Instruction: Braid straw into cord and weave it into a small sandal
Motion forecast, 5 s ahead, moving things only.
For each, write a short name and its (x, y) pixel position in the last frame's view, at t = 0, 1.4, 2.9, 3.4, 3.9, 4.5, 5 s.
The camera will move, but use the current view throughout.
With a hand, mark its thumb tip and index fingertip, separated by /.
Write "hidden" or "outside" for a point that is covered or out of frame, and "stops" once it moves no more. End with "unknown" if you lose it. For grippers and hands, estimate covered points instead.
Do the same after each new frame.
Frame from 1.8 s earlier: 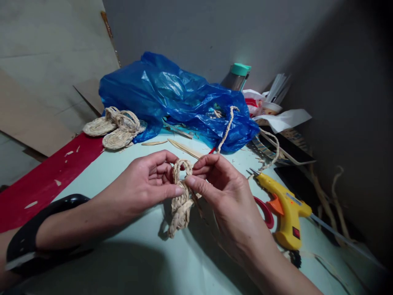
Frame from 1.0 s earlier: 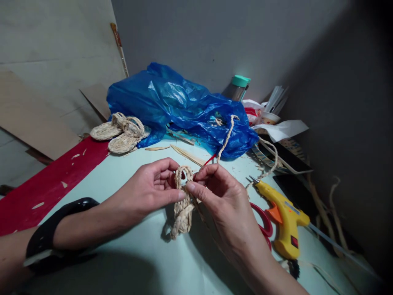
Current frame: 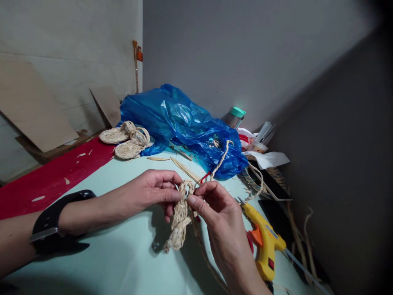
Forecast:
woven straw sole with braided cord: (179, 220) (177, 215) (180, 213) (176, 209) (188, 203) (185, 185) (162, 206)
left hand: (188, 194)/(187, 195) (189, 191)/(185, 196) (183, 187)/(187, 183) (182, 181)/(182, 181) (179, 181)/(182, 176) (143, 131)/(140, 130) (173, 168)/(161, 180)
right hand: (186, 197)/(198, 197) (188, 191)/(196, 194) (185, 198)/(197, 192) (195, 189)/(202, 188) (205, 184)/(213, 185) (207, 184)/(215, 184) (190, 206)/(203, 199)

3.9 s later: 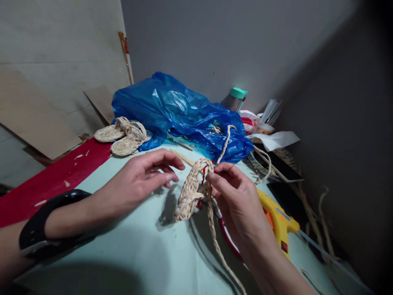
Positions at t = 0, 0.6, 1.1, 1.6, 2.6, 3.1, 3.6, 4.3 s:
woven straw sole with braided cord: (189, 193) (184, 176) (159, 200) (159, 203) (168, 197) (170, 198) (164, 191) (164, 197)
left hand: (177, 172)/(181, 166) (133, 123)/(129, 122) (170, 159)/(159, 173) (169, 161)/(177, 163) (175, 182)/(185, 175) (178, 182)/(186, 181) (173, 175)/(186, 174) (183, 187)/(195, 171)
right hand: (206, 172)/(215, 172) (207, 172)/(217, 171) (189, 196)/(203, 188) (180, 212)/(194, 191) (184, 204)/(197, 192) (188, 199)/(199, 196) (191, 194)/(192, 191) (195, 197)/(193, 197)

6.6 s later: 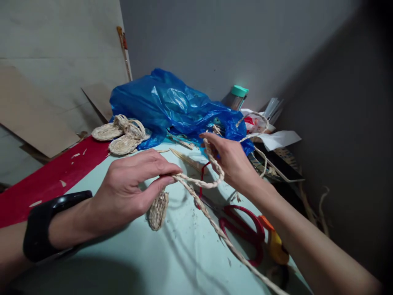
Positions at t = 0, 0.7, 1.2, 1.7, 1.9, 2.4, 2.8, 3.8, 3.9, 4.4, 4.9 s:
woven straw sole with braided cord: (158, 206) (160, 211) (155, 209) (158, 212) (162, 203) (173, 214) (171, 219) (180, 214) (181, 213) (180, 215) (177, 212)
left hand: (175, 175)/(184, 174) (177, 180)/(193, 169) (162, 176)/(188, 176) (173, 179)/(192, 168) (174, 178)/(181, 160) (175, 194)/(175, 193) (176, 199)/(176, 198) (185, 196)/(182, 192) (184, 194)/(182, 189) (184, 191)/(179, 195) (181, 191)/(179, 194)
right hand: (214, 154)/(200, 141) (210, 140)/(201, 143) (210, 144)/(200, 142) (184, 197)/(182, 203) (190, 192)/(189, 198) (186, 194)/(185, 205) (185, 205)/(178, 211) (188, 202)/(181, 204) (189, 201)/(183, 203) (195, 201)/(183, 200) (189, 208)/(179, 193)

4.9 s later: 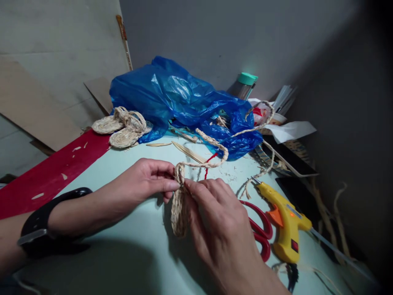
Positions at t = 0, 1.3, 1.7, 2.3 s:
woven straw sole with braided cord: (179, 207) (177, 195) (178, 202) (182, 195)
left hand: (182, 185)/(181, 189) (189, 188)/(185, 186) (187, 180)/(178, 191) (197, 169)/(189, 181)
right hand: (191, 203)/(180, 188) (192, 200)/(186, 178) (245, 165)/(247, 173) outside

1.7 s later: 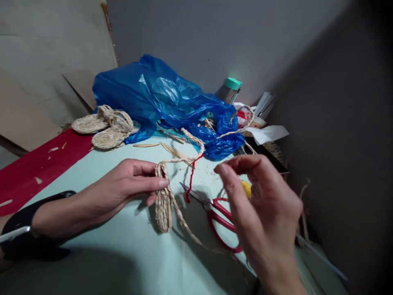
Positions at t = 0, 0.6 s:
left hand: (172, 181)/(163, 193) (181, 171)/(173, 183)
right hand: (223, 167)/(225, 174) outside/(387, 249)

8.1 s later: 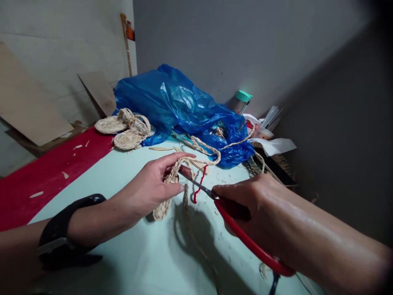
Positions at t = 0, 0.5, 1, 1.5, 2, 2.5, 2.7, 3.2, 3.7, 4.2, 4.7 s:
woven straw sole with braided cord: (166, 195) (176, 199) (206, 233) (200, 227) (201, 230) (196, 231) (197, 234) (196, 234) (195, 222) (197, 221) (197, 219)
red-handled scissors: (233, 213) (237, 197) (223, 196) stops
left hand: (191, 187)/(195, 156) (200, 185)/(195, 164) (214, 214)/(220, 193) (208, 216)/(210, 190) (210, 217)/(211, 189) (205, 222)/(211, 196) (207, 221)/(210, 199) (206, 219)/(210, 205) (206, 206)/(201, 201) (204, 205)/(206, 199) (201, 192)/(201, 192)
right hand: (227, 206)/(233, 220) (240, 201)/(236, 191) (225, 211)/(221, 198) (220, 207)/(211, 204) (212, 215)/(207, 207) (213, 214)/(209, 207) (208, 218)/(205, 211) (207, 219)/(200, 209) (212, 227)/(199, 200) (205, 229)/(197, 199) (205, 222)/(194, 197)

